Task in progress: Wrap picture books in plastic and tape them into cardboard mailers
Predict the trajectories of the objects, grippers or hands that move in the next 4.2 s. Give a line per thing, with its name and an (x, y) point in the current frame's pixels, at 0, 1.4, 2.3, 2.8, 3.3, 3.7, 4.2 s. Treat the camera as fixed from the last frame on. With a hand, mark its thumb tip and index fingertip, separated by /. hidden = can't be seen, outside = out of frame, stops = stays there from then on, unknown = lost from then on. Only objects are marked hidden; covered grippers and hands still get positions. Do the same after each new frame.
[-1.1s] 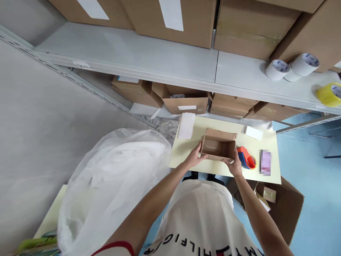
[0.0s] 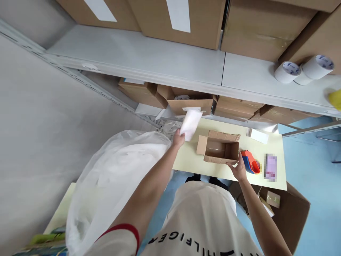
orange and blue tape dispenser: (250, 162) (250, 162) (250, 162) (250, 162) (250, 162) (249, 161) (244, 149)
right hand: (227, 161)/(238, 151) (243, 154)/(245, 146) (236, 160)/(232, 153) (232, 147)/(236, 134) (234, 153)/(235, 144) (247, 168)/(250, 164) (253, 148)/(256, 157)

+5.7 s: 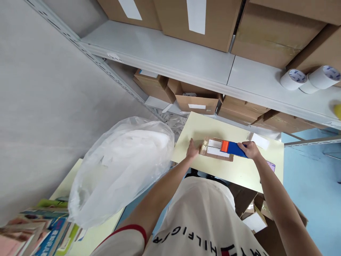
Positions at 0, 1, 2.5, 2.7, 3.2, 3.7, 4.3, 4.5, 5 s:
small cardboard box: (217, 149) (216, 149) (216, 148) (216, 148) (214, 151) (215, 152) (211, 154) stops
orange and blue tape dispenser: (233, 149) (247, 152) (248, 160) (251, 165) (251, 165) (250, 165) (248, 168) (247, 171) (244, 175)
left hand: (201, 144)/(198, 141) (222, 160)/(225, 142) (206, 150)/(203, 140) (208, 150)/(206, 141) (205, 143)/(204, 147) (219, 151)/(221, 143) (247, 155)/(244, 152) (254, 162)/(248, 163) (248, 164)/(243, 165)
right hand: (236, 142)/(245, 151) (248, 148)/(254, 156) (240, 166)/(244, 158) (224, 161)/(231, 148) (227, 150)/(225, 151) (246, 172)/(251, 167) (249, 173)/(244, 176) (250, 178)/(244, 181) (248, 182)/(239, 187)

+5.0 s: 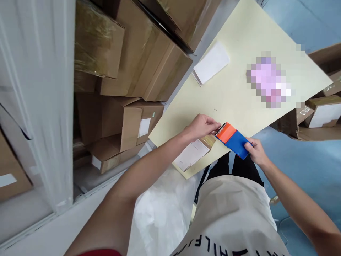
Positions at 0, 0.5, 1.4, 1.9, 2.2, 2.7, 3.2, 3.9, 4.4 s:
small cardboard box: (192, 151) (192, 151) (192, 148) (184, 153) (192, 146) (191, 155) (192, 153) (174, 135) (178, 131)
orange and blue tape dispenser: (233, 140) (233, 153) (224, 156) (208, 139) (198, 119) (200, 133) (229, 164) (202, 121) (207, 136)
left hand: (222, 122)/(219, 130) (206, 132)/(201, 136) (204, 154)/(208, 141) (189, 138)/(185, 130) (182, 126)/(178, 116) (196, 143)/(185, 129) (191, 139)/(180, 129) (181, 132)/(163, 121) (175, 133)/(162, 128)
right hand: (244, 144)/(244, 151) (238, 150)/(236, 162) (228, 153)/(227, 164) (211, 128)/(206, 134) (194, 109)/(195, 115) (208, 138)/(197, 122) (237, 170)/(228, 148) (211, 129)/(202, 111) (210, 142)/(208, 121)

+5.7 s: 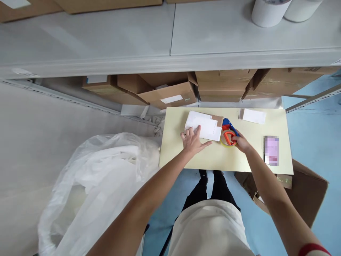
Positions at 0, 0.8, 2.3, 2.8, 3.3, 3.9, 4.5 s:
small cardboard box: (204, 127) (200, 126) (200, 127) (200, 127) (200, 127) (203, 129) (210, 145)
orange and blue tape dispenser: (229, 133) (226, 152) (219, 102) (235, 12) (238, 16) stops
left hand: (211, 142)/(199, 126) (215, 140)/(214, 117) (218, 102)/(207, 94) unknown
right hand: (232, 139)/(230, 130) (231, 158)/(220, 146) (229, 130)/(235, 109) (233, 38)/(244, 32) (238, 101)/(249, 83) unknown

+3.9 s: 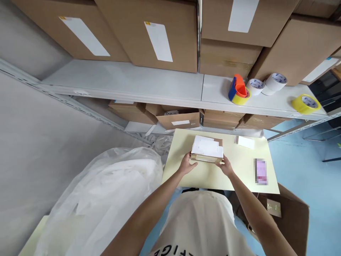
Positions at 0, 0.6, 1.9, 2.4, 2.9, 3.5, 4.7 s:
small cardboard box: (207, 149) (213, 163) stops
white adhesive label: (246, 142) (246, 142) (246, 142) (246, 142) (245, 138) (243, 135) (234, 133)
left hand: (196, 162)/(193, 152) (201, 159)/(198, 160) (225, 147)/(224, 146) (235, 145)/(233, 145) (239, 143)/(238, 139) (240, 140)/(240, 141) (241, 135)/(242, 136)

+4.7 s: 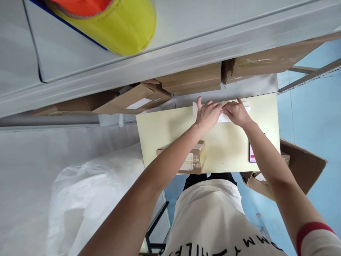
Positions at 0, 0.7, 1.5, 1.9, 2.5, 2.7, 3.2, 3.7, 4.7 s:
white adhesive label: (205, 111) (208, 110) (208, 162) (160, 219) outside outside (130, 252) (128, 240) (175, 184)
left hand: (221, 110)/(224, 110) (211, 100)/(212, 102) (195, 173)/(193, 167) outside/(159, 224) outside outside outside outside (44, 139)/(39, 129)
right hand: (221, 109)/(220, 111) (232, 108)/(226, 100) (222, 159)/(229, 147) (160, 236)/(153, 232) outside outside outside outside/(147, 251) (169, 197)/(181, 193)

